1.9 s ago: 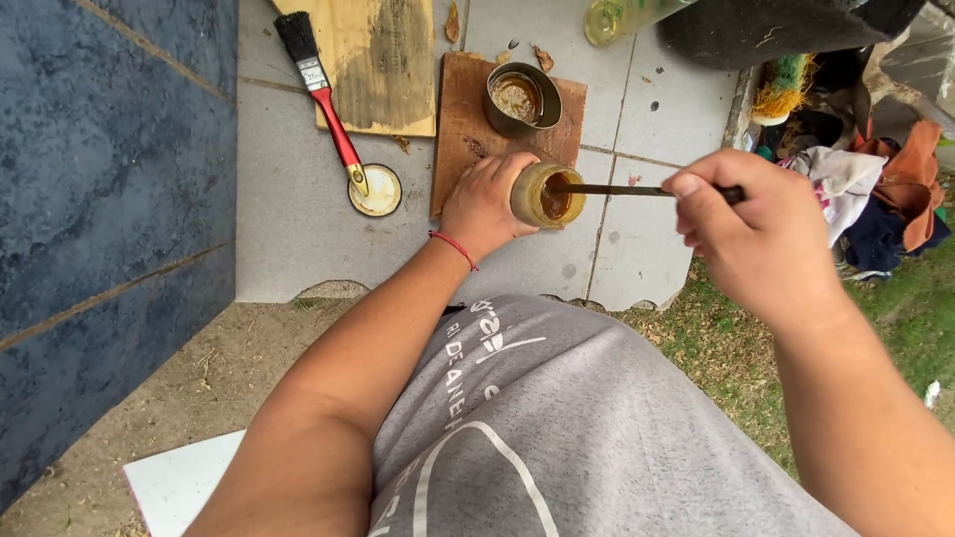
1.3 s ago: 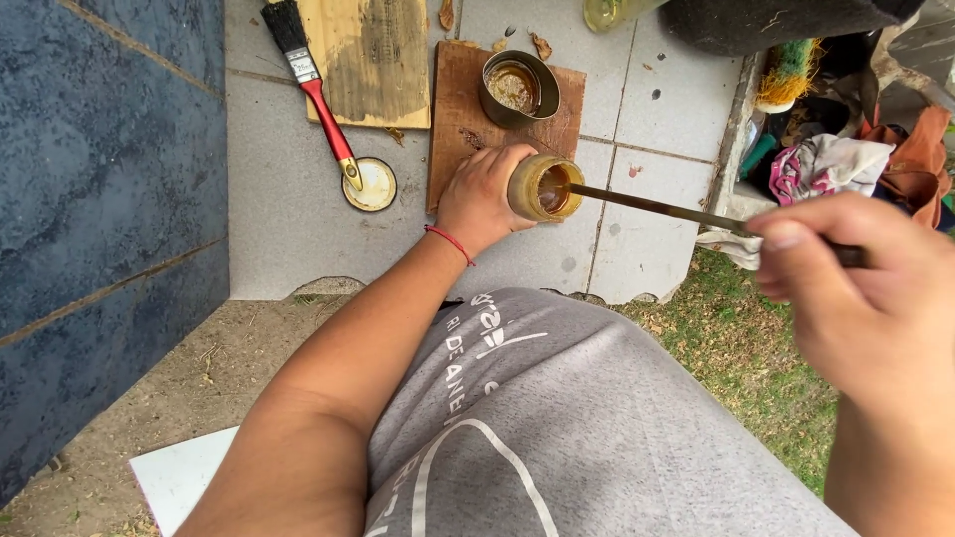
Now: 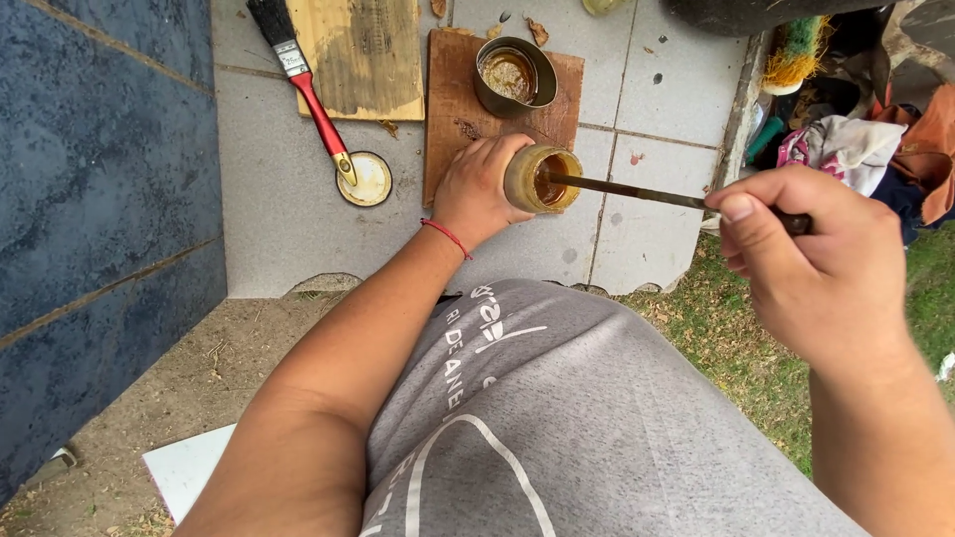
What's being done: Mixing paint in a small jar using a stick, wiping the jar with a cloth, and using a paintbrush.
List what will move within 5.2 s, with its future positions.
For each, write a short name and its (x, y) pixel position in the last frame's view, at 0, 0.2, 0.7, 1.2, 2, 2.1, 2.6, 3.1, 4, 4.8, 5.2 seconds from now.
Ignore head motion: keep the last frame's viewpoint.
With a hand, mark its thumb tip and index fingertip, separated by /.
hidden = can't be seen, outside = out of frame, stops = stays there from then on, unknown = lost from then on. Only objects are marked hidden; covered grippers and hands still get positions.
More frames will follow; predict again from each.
thin dark stirring stick: (668, 198) (684, 200) (571, 179) (584, 188) (602, 172) (594, 199) (589, 191) (573, 183) (562, 195) (577, 167) (562, 187)
right hand: (728, 195)/(715, 209) (751, 196)/(735, 208) (571, 180)/(569, 180) (591, 186)/(587, 194) (617, 176)/(626, 183) (603, 196)/(613, 206) (598, 186)/(604, 200) (571, 180)/(569, 187) (572, 194)/(570, 201) (582, 167)/(582, 174) (559, 194)/(560, 198)

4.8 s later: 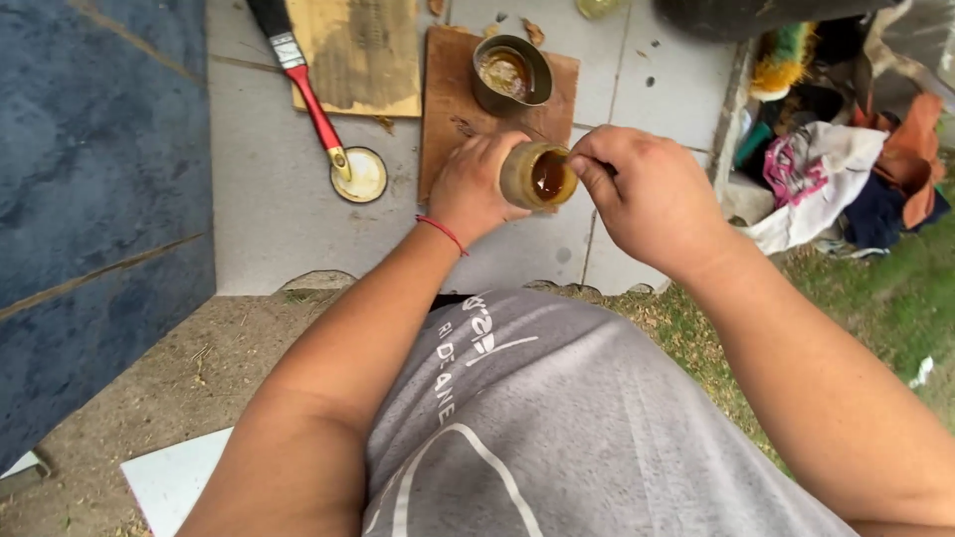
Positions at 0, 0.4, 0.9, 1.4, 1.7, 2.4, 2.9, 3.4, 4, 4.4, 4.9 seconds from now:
thin dark stirring stick: (576, 161) (563, 181) (572, 183) (574, 185) (572, 159) (614, 180) (656, 195) (634, 199) (583, 177) (615, 197) (625, 205)
right hand: (581, 161)/(581, 168) (558, 188)/(558, 193) (564, 195)/(572, 204) (588, 180)/(593, 190) (588, 163)/(591, 173) (658, 176)/(639, 182) (733, 191)/(717, 200) (688, 203)/(673, 217) (610, 169)/(598, 183) (665, 193)/(644, 196) (696, 206)/(680, 212)

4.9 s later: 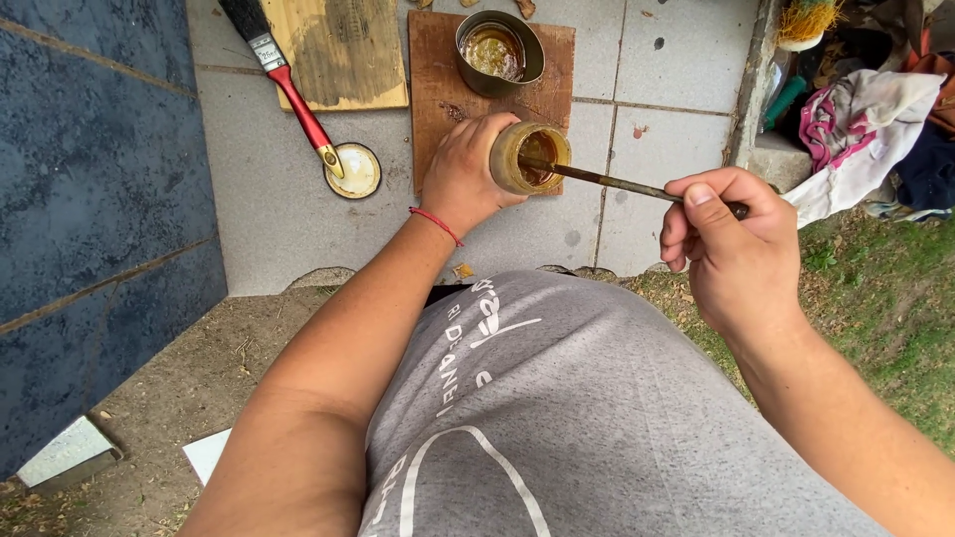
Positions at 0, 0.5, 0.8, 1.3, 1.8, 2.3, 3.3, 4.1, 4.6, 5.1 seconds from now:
thin dark stirring stick: (627, 185) (623, 195) (604, 206) (537, 166) (558, 152) (561, 157) (566, 186) (557, 157) (566, 156) (565, 162)
right hand: (691, 185)/(673, 192) (679, 204)/(667, 212) (637, 240)/(630, 230) (560, 187)/(539, 165) (570, 160)/(581, 184) (586, 176)/(542, 151) (831, 212)/(817, 199) (602, 187)/(601, 183) (599, 168)/(614, 194) (595, 173)/(611, 198)

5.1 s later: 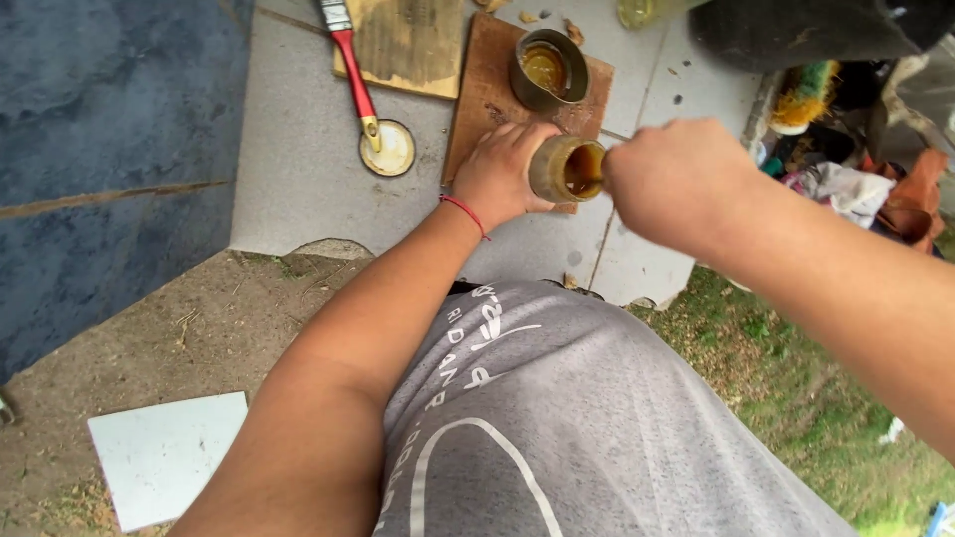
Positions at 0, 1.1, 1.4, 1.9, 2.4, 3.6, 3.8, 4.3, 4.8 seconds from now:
thin dark stirring stick: (598, 179) (586, 178) (601, 167) (629, 191) (614, 212) (632, 172) (616, 177) (613, 179) (614, 158)
left hand: (550, 206)/(559, 134) (562, 215)/(555, 142) (551, 208)/(558, 139) (560, 218)/(555, 139) (563, 221)/(554, 140) (563, 220)/(554, 144) (561, 214)/(556, 143) (563, 217)/(555, 142) (570, 216)/(557, 142)
right hand: (644, 187)/(655, 213) (608, 183)/(626, 193) (615, 182)/(621, 187) (656, 207)/(629, 172) (654, 259)/(622, 257) (636, 174)/(652, 185) (619, 174)/(610, 184) (616, 179)/(621, 185) (617, 154)/(613, 166)

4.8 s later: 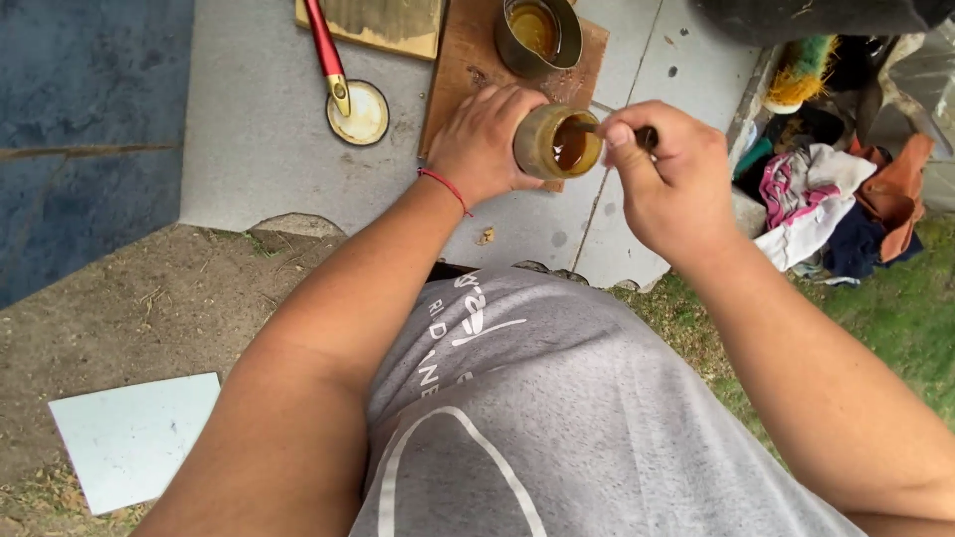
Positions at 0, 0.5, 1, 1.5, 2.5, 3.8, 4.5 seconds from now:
thin dark stirring stick: (603, 131) (604, 146) (601, 157) (595, 157) (594, 160) (593, 161) (611, 124)
left hand: (554, 193)/(543, 112) (553, 193)/(542, 113) (551, 198)/(542, 115) (547, 192)/(540, 111) (550, 196)/(540, 114) (534, 187)/(544, 107) (535, 188)/(545, 107)
right hand: (607, 125)/(603, 139) (608, 135)/(599, 146) (605, 140)/(595, 163) (592, 148)/(584, 170) (590, 152)/(593, 176) (593, 160)/(583, 177) (618, 125)/(604, 144)

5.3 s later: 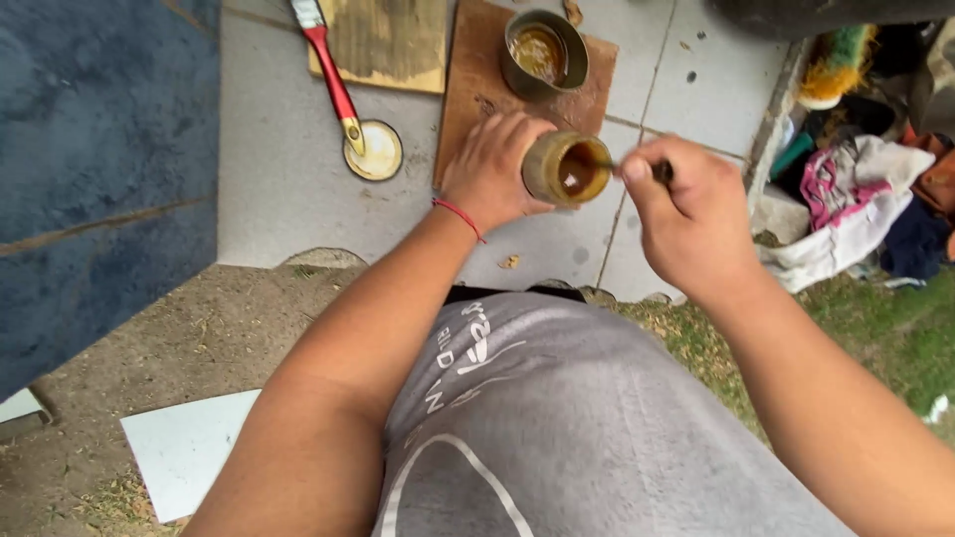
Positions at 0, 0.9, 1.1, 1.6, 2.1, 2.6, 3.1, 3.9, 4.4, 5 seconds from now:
thin dark stirring stick: (621, 167) (622, 177) (660, 182) (737, 213) (682, 209) (601, 182) (609, 175) (602, 190) (611, 182) (603, 177)
left hand: (550, 208)/(555, 130) (560, 212)/(550, 135) (566, 213)/(553, 135) (558, 214)/(550, 136) (569, 214)/(550, 134) (557, 210)/(549, 136) stops
right hand: (632, 155)/(622, 175) (641, 163)/(629, 185) (697, 181)/(683, 198) (834, 229)/(806, 231) (738, 225)/(726, 233) (593, 181)/(594, 202) (602, 173)/(604, 187) (599, 186)/(600, 204) (609, 177)/(611, 196) (600, 171)/(594, 191)

